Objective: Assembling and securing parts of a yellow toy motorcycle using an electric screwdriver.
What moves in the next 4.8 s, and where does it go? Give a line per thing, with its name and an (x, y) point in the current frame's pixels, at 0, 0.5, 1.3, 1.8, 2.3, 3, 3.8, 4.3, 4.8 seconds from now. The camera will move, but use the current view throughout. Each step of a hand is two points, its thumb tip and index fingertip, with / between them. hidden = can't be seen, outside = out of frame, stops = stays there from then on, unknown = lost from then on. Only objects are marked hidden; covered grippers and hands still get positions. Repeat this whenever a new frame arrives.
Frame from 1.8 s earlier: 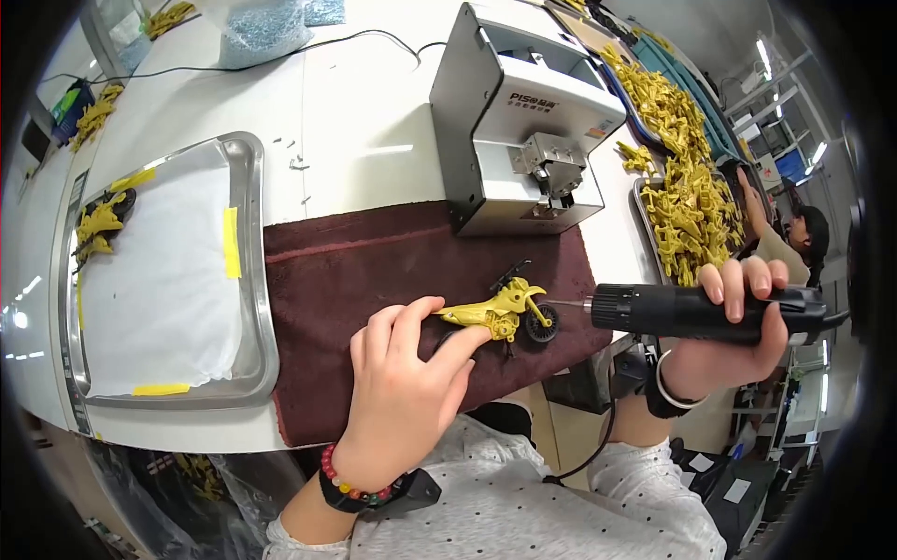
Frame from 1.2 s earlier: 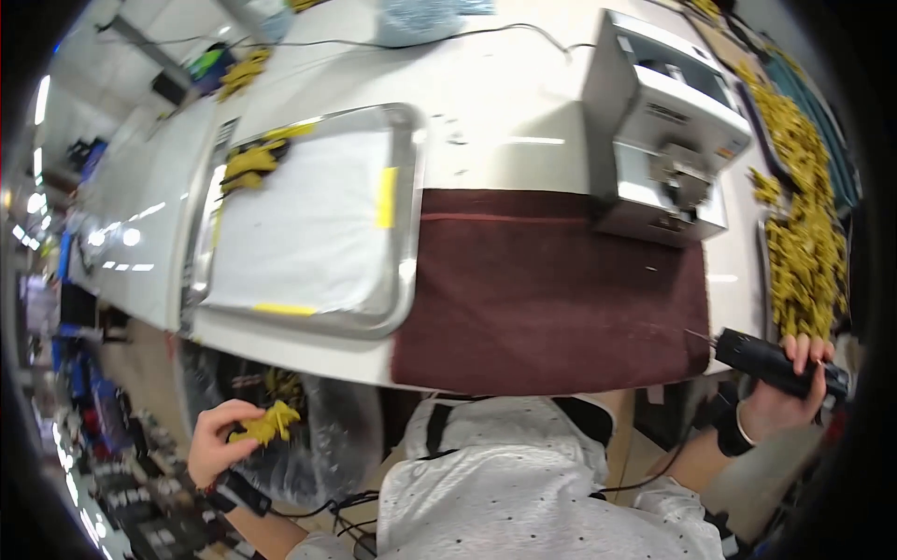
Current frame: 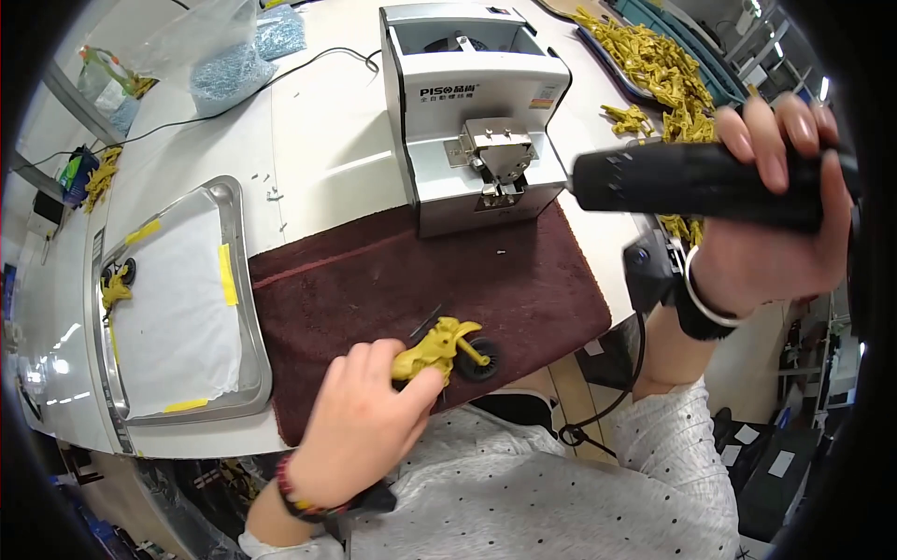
black electric screwdriver: (701, 182) (635, 130) (660, 243) (618, 354) (608, 367) (571, 375) (677, 343) (620, 314) (612, 316)
yellow toy motorcycle: (437, 350) (443, 340) (451, 337) (456, 338) (464, 334) (469, 334) (442, 343) (406, 367) (419, 385)
left hand: (422, 407)/(416, 391) (433, 384)/(422, 371) (483, 379)/(479, 329) (482, 383)/(482, 332) (483, 387)/(489, 334) (477, 391)/(486, 334) (481, 397)/(472, 340) (410, 496)/(426, 364) (473, 478)/(459, 376)
right hand: (836, 185)/(824, 133) (766, 87)/(728, 8) (816, 250)/(824, 188) (712, 438)/(770, 351) (695, 464)/(741, 390) (610, 486)/(659, 444) (776, 340)/(778, 300) (692, 286)/(686, 266) (681, 289)/(676, 274)

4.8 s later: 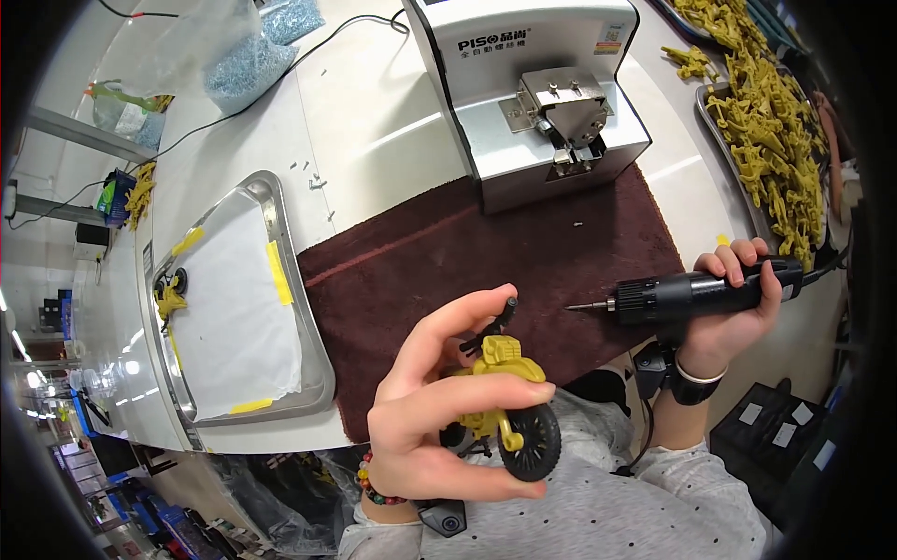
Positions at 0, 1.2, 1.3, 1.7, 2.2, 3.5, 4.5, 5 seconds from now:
black electric screwdriver: (697, 293) (719, 291) (745, 287) (786, 210) (744, 94) (676, 257) (636, 285) (824, 213)
yellow toy motorcycle: (493, 392) (518, 303) (514, 316) (515, 322) (520, 323) (521, 322) (525, 318) (519, 328)
left hand: (543, 487)/(538, 384) (562, 371)/(543, 297) (531, 369)/(504, 293) (513, 360)/(501, 305) (511, 362)/(506, 304) (513, 358)/(498, 312) (523, 356)/(503, 311) (517, 361)/(502, 315)
right hand: (767, 268)/(761, 249) (793, 277)/(787, 249) (827, 286)/(823, 254) unknown

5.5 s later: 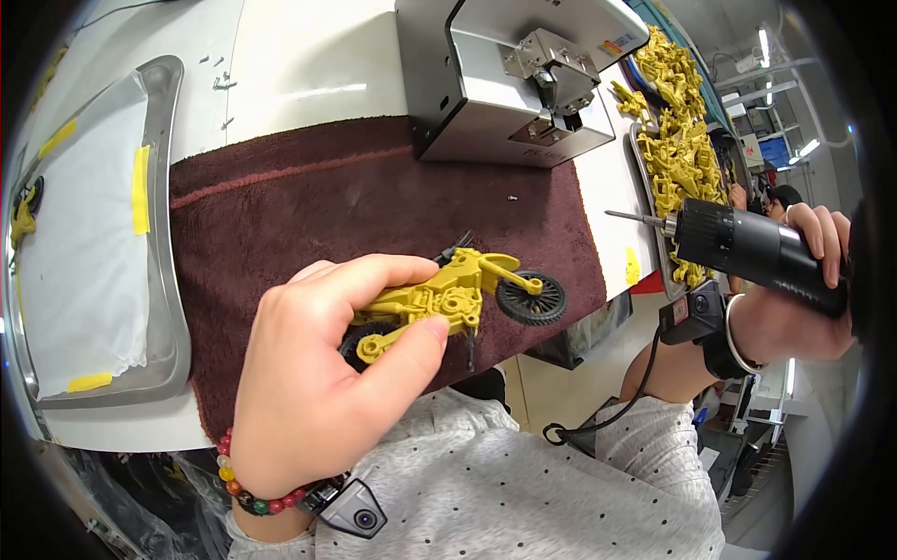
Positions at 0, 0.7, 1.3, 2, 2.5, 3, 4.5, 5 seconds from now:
black electric screwdriver: (754, 249) (725, 123) (711, 98) (650, 326) (614, 362) (767, 197) (638, 389) (581, 408)
yellow toy motorcycle: (446, 294) (453, 277) (453, 276) (453, 283) (450, 283) (447, 281) (456, 277) (447, 279)
left hand: (420, 331)/(420, 283) (420, 324)/(412, 267) (422, 326)/(415, 266) (431, 329)/(421, 270) (430, 328)/(421, 268) (407, 370)/(401, 272) (414, 352)/(411, 273) (409, 354)/(415, 278)

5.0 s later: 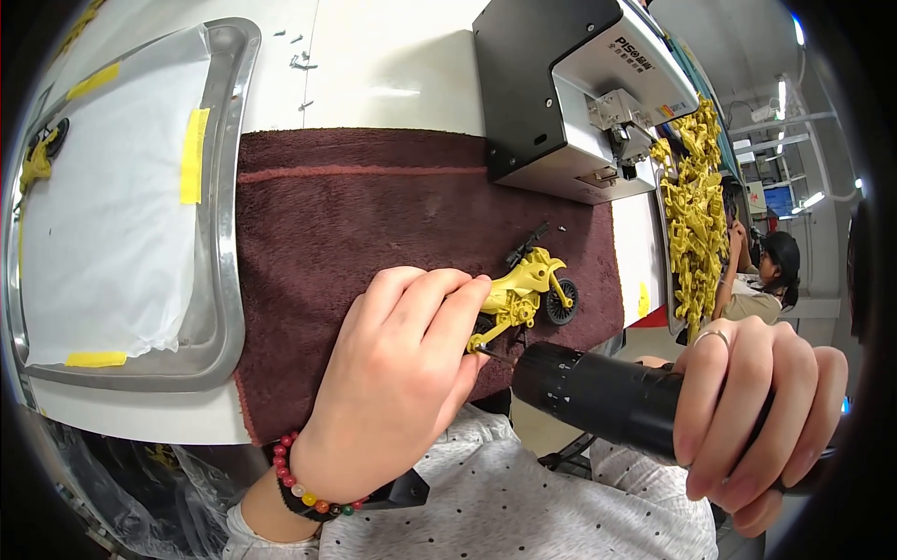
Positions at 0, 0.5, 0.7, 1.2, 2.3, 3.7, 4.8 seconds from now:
black electric screwdriver: (645, 406) (664, 412) (661, 403) (661, 409) (761, 232) (661, 310) (712, 344)
left hand: (463, 362)/(487, 291) (475, 360)/(487, 328) (475, 360)/(484, 328) (473, 362)/(485, 298) (469, 360)/(481, 293) (464, 354)/(474, 268) (476, 384)/(492, 297)
right hand: (713, 535)/(789, 461) (734, 519)/(796, 448) (741, 505)/(799, 435) (724, 516)/(794, 444) unknown

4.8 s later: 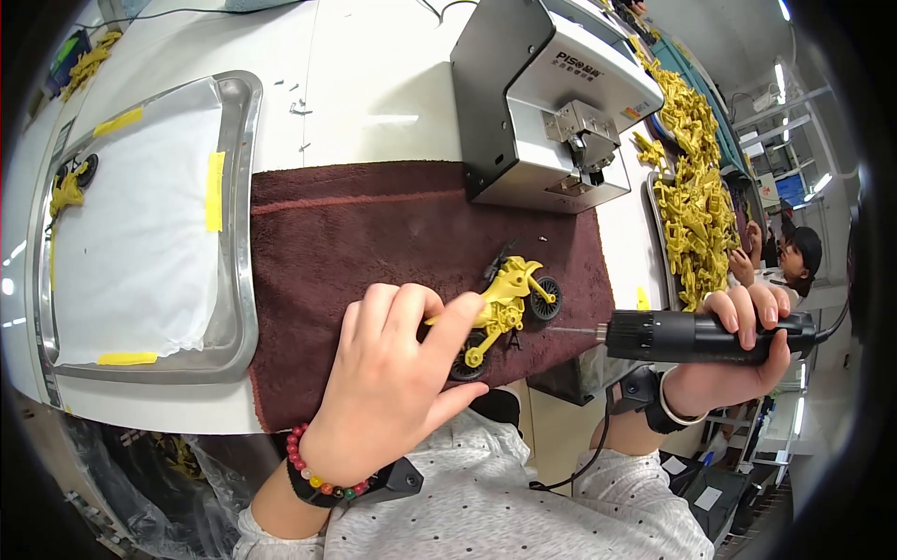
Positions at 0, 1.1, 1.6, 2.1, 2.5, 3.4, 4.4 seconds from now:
black electric screwdriver: (701, 336) (667, 359) (665, 359) (663, 363) (657, 365) (664, 328) (624, 448)
yellow toy motorcycle: (498, 304) (585, 293) (582, 289) (533, 291) (527, 275) (191, 554) (308, 346)
left hand: (464, 383)/(468, 302) (560, 353)/(595, 281) (557, 346)/(585, 279) (491, 354)/(504, 322) (501, 323)/(472, 282) (106, 510)/(117, 513) (223, 404)/(195, 401)
right hand: (782, 344)/(786, 309) (725, 359)/(729, 337) (723, 360)/(726, 338) (719, 366)/(721, 344) (715, 371)/(719, 344) (727, 336)/(729, 289) (547, 504)/(557, 469)

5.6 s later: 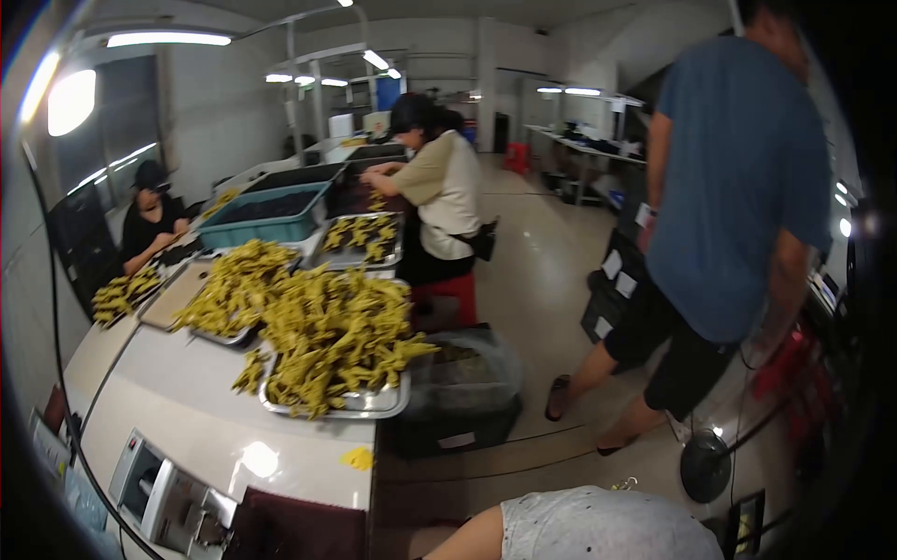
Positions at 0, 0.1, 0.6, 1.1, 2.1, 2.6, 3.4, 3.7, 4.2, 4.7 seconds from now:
black electric screwdriver: hidden hidden hidden (293, 502) (251, 518) (262, 521) (285, 508) (287, 509) (284, 512) (277, 519)
right hand: outside outside (298, 523)/outside (320, 467)/(258, 459) outside/(213, 497) outside/(237, 537) (267, 551)/(249, 518) (267, 552)/(248, 516) (260, 552)/(253, 529) (257, 558)/(250, 533)

